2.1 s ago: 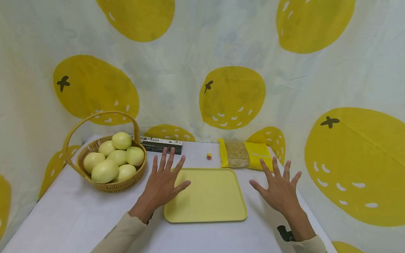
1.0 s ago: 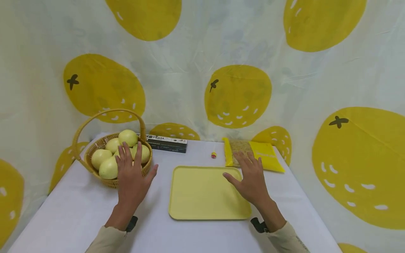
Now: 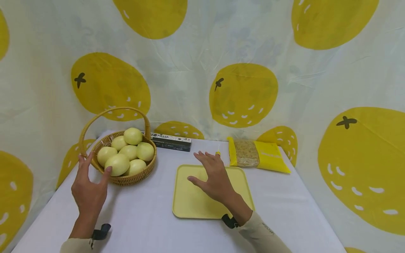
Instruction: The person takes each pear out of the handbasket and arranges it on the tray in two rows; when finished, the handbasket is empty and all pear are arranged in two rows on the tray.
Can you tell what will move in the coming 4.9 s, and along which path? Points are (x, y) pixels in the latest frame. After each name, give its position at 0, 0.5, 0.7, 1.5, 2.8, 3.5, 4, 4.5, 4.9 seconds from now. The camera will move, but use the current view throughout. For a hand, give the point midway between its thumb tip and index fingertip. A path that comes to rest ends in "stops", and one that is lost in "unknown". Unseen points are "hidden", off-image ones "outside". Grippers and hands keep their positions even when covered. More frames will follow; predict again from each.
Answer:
pale yellow pear: (117, 164) (117, 164) (117, 164) (117, 166) (137, 159) (172, 158) (187, 167) (188, 170) (184, 168)
right hand: (195, 167) (163, 168) (150, 167) (121, 163) (137, 158) (173, 158) (188, 168) (189, 170) (185, 168)

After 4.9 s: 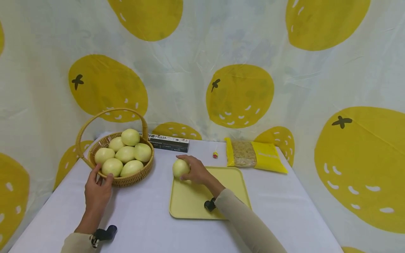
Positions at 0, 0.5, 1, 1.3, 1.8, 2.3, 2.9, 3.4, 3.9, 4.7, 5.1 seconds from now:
pale yellow pear: (181, 169) (182, 168) (185, 168) (186, 168) (180, 168) (184, 168) (190, 169) (185, 169) (182, 169) stops
right hand: (182, 168) (182, 168) (182, 164) (183, 164) (179, 165) (181, 164) (188, 163) (191, 167) (187, 166) (179, 158) (165, 156)

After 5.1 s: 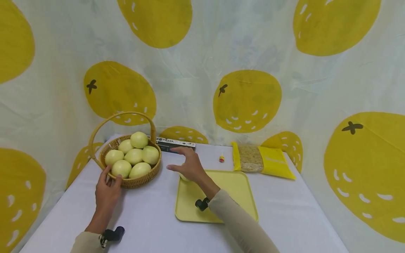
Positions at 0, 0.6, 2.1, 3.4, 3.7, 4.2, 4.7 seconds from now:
pale yellow pear: (151, 155) (151, 155) (150, 154) (172, 151) (183, 153) (202, 158) (207, 166)
right hand: (172, 158) (157, 156) (151, 152) (175, 148) (186, 149) (205, 154) (210, 161)

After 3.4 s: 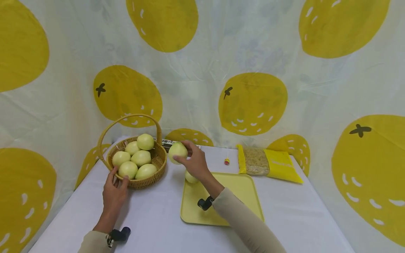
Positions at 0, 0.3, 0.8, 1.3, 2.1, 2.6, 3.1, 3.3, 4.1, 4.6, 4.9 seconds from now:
pale yellow pear: (178, 153) (189, 154) (207, 160) (212, 167) (211, 173) (211, 172) (211, 173) (212, 173) (220, 176) stops
right hand: (181, 149) (192, 151) (210, 156) (215, 163) (215, 168) (217, 171) (216, 171) (217, 171) (211, 160) (199, 158) (190, 158)

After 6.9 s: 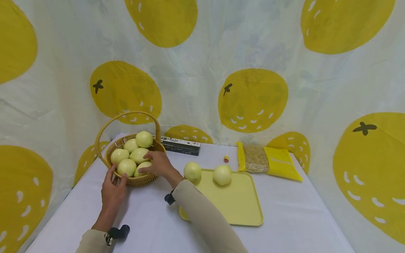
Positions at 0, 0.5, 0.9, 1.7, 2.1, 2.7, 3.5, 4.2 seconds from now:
pale yellow pear: (144, 169) (144, 169) (144, 170) (144, 166) (143, 163) (149, 158) (181, 155) (211, 161)
right hand: (144, 165) (144, 169) (144, 169) (144, 161) (146, 158) (153, 154) (185, 152) (216, 157)

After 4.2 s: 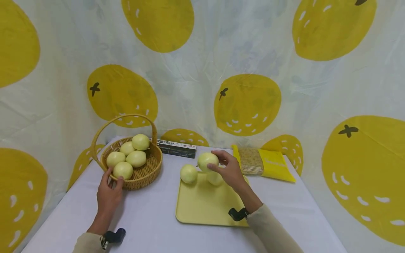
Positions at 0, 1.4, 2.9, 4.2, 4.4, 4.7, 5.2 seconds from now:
pale yellow pear: (208, 162) (232, 180) (223, 175) stops
right hand: (213, 159) (236, 175) (231, 173) (202, 161) (192, 159) (179, 157) (162, 154)

